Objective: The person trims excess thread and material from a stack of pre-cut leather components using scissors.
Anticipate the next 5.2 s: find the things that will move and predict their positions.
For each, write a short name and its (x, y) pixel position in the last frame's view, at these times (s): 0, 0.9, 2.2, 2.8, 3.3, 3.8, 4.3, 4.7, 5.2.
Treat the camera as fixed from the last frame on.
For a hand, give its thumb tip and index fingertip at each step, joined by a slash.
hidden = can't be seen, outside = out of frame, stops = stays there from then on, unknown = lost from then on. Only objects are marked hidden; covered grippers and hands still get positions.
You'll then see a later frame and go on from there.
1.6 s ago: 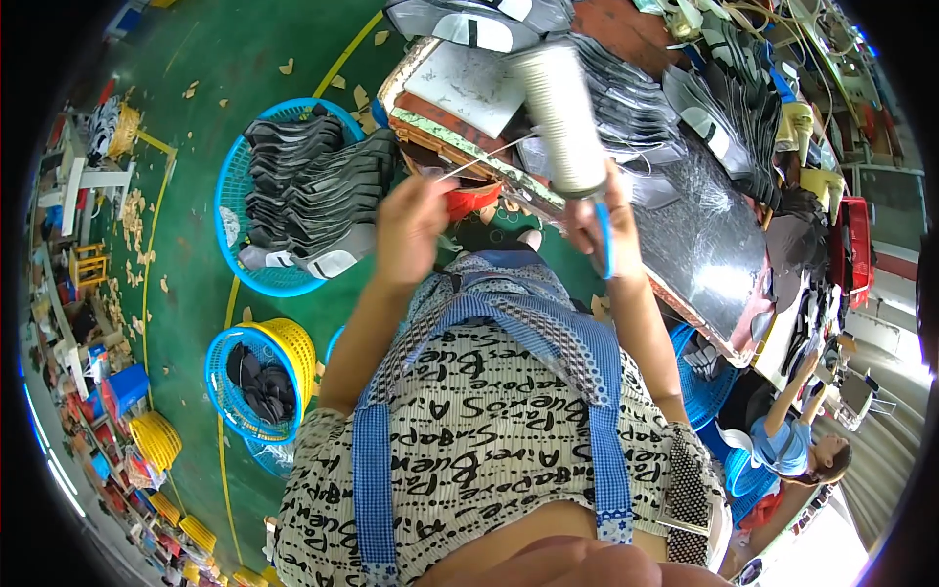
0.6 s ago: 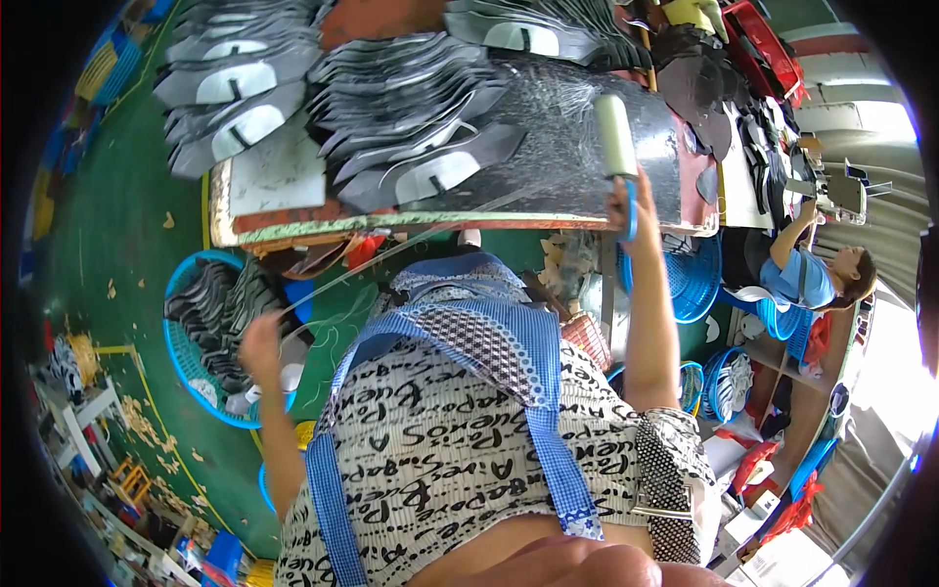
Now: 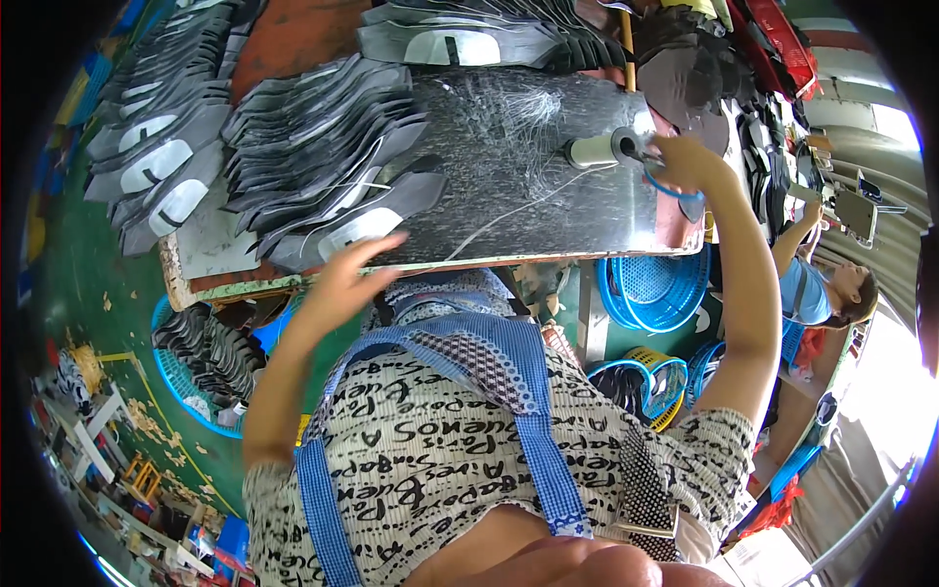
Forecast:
white thread spool: (603, 150) (582, 142) stops
blue-handled scissors: (657, 170) (535, 159) (340, 163) (416, 150) (520, 240) (363, 121) (376, 117) (355, 127) (319, 135)
length of white thread: (516, 210) (513, 196) (277, 205) (347, 207) (353, 219) (320, 185) (328, 171) (305, 168) (250, 176)
left hand: (398, 275)/(403, 238) (508, 193)/(507, 200) (264, 223)/(248, 219) (302, 251)/(290, 238) (277, 236)/(282, 219) (301, 207)/(302, 199) (287, 198)/(277, 204) (267, 178)/(252, 185) (240, 187)/(240, 187)
right hand: (650, 179)/(652, 155) (513, 194)/(516, 171) (348, 179)/(333, 158) (408, 180)/(415, 145) (505, 247)/(504, 232) (336, 172)/(340, 141) (379, 139)/(374, 112) (364, 141)/(362, 112) (321, 162)/(325, 130)

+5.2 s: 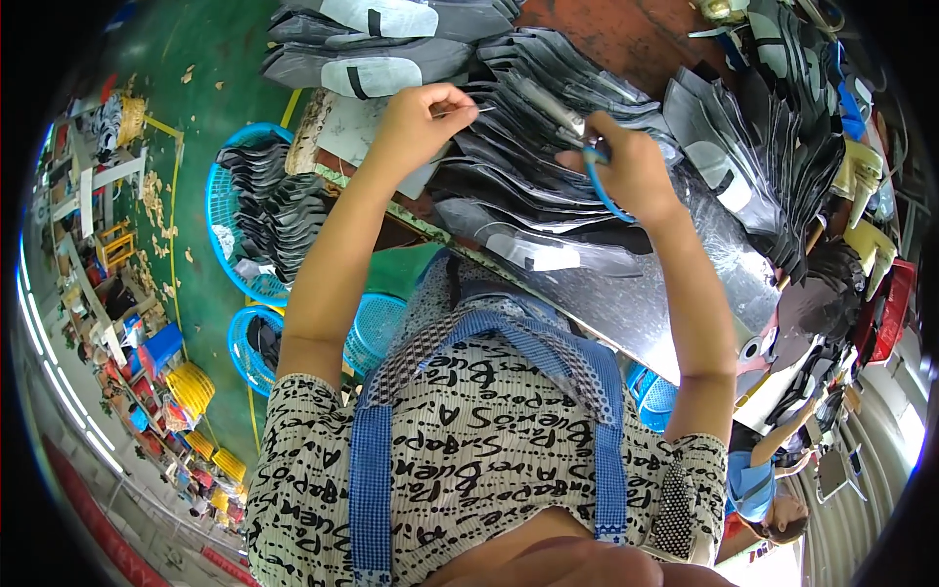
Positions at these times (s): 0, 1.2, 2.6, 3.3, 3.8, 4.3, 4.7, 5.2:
blue-handled scissors: (582, 138) (580, 141) (578, 121) (653, 125) (625, 143) (620, 130) (597, 113) (671, 120)
length of white thread: (491, 110) (490, 117) (498, 96) (576, 116) (567, 145) (553, 123) (509, 84) (587, 111)
left hand: (476, 113)/(472, 111) (475, 115)/(460, 112) (481, 95)/(478, 87) (516, 94)/(506, 90) (513, 125)/(504, 122) (504, 100)/(487, 96) (504, 90)/(496, 89) (523, 91)/(513, 86)
right hand: (565, 162)/(590, 139) (574, 158)/(585, 131) (573, 138)/(584, 111) (641, 135)/(649, 126) (630, 160)/(633, 139) (623, 148)/(633, 126) (588, 133)/(605, 112) (650, 137)/(661, 127)

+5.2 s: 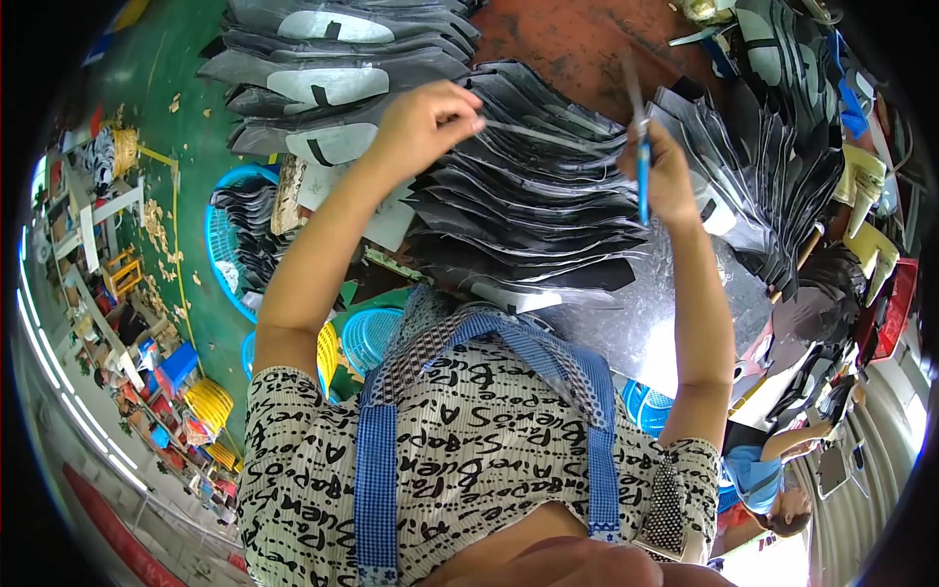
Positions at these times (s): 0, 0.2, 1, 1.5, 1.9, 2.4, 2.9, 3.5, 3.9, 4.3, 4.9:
blue-handled scissors: (641, 136) (617, 149) (550, 137) (663, 102) (605, 145) (602, 143) (588, 109) (626, 122) (622, 146) (613, 144) (619, 104)
length of white thread: (550, 138) (549, 164) (484, 127) (561, 109) (548, 161) (536, 135) (523, 114) (574, 145) (551, 146) (540, 132) (578, 123)
left hand: (482, 126)/(473, 120) (488, 156)/(482, 151) (459, 119)/(454, 112) (490, 99)/(480, 100) (494, 147)/(478, 142) (489, 117)/(471, 114) (511, 121)/(508, 117) (557, 143)/(553, 142) (490, 125)/(469, 121) (479, 107)/(473, 96) (570, 124)/(566, 124)
right hand: (619, 156)/(630, 144) (614, 174)/(619, 158) (554, 157)/(561, 131) (626, 123)/(642, 110) (605, 168)/(613, 144) (600, 162)/(614, 137) (558, 142)/(572, 116) (584, 131)/(596, 122) (613, 161)/(627, 146) (605, 161)/(622, 136) (583, 129)/(599, 118)

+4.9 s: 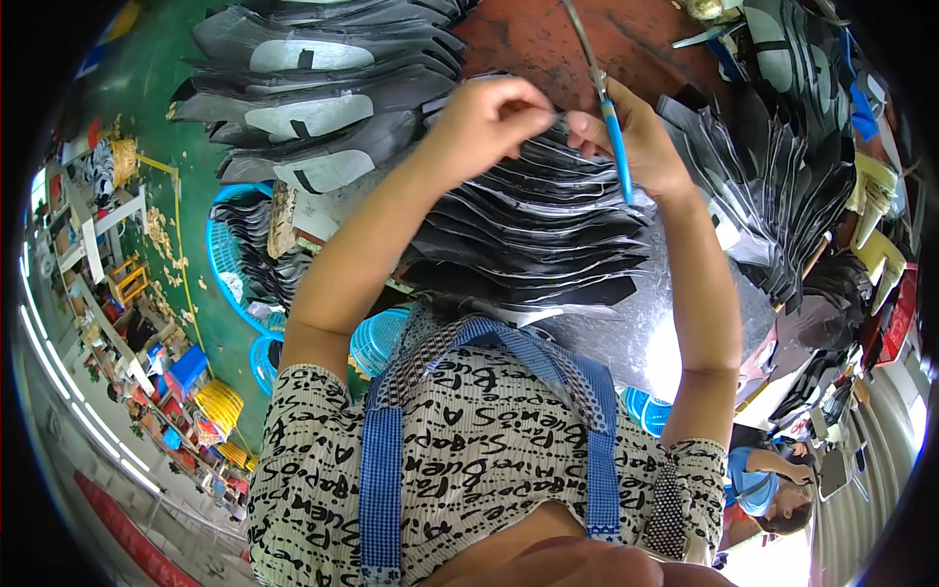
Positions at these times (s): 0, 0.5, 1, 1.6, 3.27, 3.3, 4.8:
blue-handled scissors: (603, 97) (615, 130) (601, 122) (627, 89) (572, 137) (569, 138) outside
stack of dark leather pieces: (525, 203) (525, 203) (525, 203) (525, 203) (523, 198) (521, 199) (674, 25)
stack of dark leather pieces: (320, 88) (320, 88) (320, 88) (320, 88) (320, 88) (320, 88) (352, 10)
length of white thread: (560, 119) (553, 135) (532, 117) (591, 117) hidden hidden hidden
left hand: (552, 120)/(549, 120) (497, 111)/(475, 107) (486, 100)/(483, 85) (592, 119)/(593, 101) (471, 308)/(478, 302) (471, 301)/(479, 295) (352, 144)/(328, 127)
right hand: (566, 125)/(583, 112) (613, 149)/(620, 130) (598, 143)/(611, 119) (592, 111)/(603, 97) (555, 162)/(569, 115) (551, 167)/(563, 116) outside

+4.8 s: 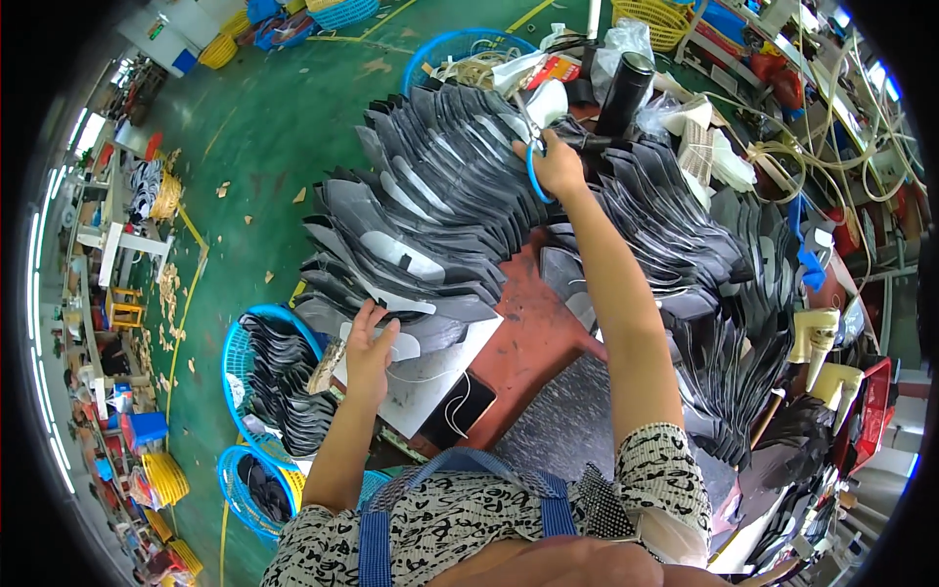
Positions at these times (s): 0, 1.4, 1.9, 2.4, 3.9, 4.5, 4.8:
blue-handled scissors: (534, 141) (580, 321) (571, 495) (519, 506) (554, 470) (532, 483) (581, 460)
stack of dark leather pieces: (425, 213) (510, 394) (504, 416) stops
length of white thread: hidden hidden hidden (436, 543) (473, 463) (495, 495) (510, 473)
left hand: (397, 324)/(376, 300) (505, 486)/(502, 489) outside/(146, 553) (359, 526)/(416, 473) (437, 454)/(423, 447) (475, 497)/(473, 489) (464, 469)/(460, 464)
right hand: (514, 145)/(543, 138) (579, 336)/(581, 300) (550, 504)/(550, 482) (484, 527)/(498, 503) (548, 480)/(559, 468) (506, 502)/(518, 483) (554, 474)/(565, 466)

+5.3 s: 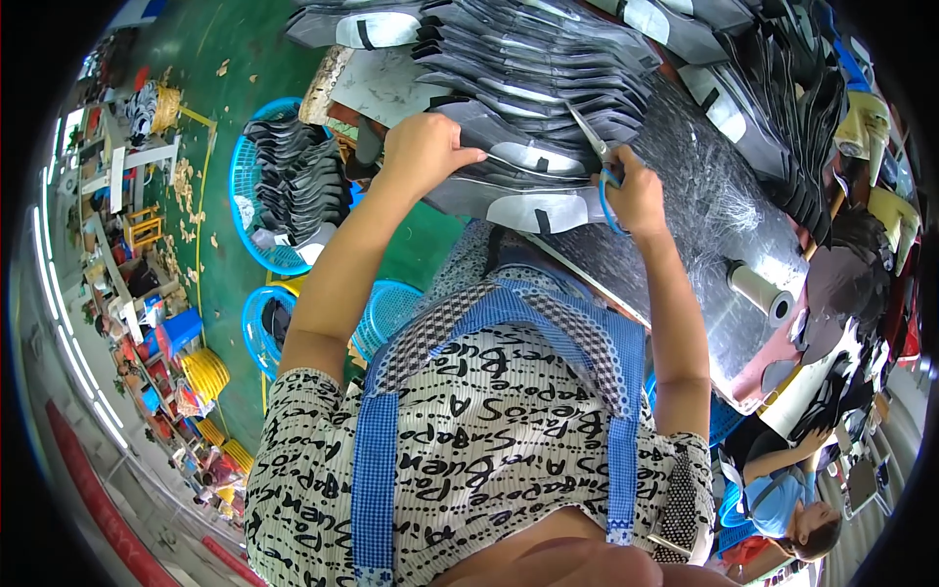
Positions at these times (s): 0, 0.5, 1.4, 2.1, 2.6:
blue-handled scissors: (605, 158) (575, 151) (608, 163) (540, 158) (575, 185)
length of white thread: (543, 173) (511, 170) (534, 180) (455, 139) hidden
left hand: (479, 154)/(448, 152) (463, 163)/(448, 158) (475, 163)/(449, 167) (434, 144)/(426, 136) (374, 236)/(378, 221)
right hand: (599, 176)/(614, 159) (557, 171)/(579, 149) (586, 179)/(610, 161) (544, 179)/(548, 148) (578, 215)/(591, 184)

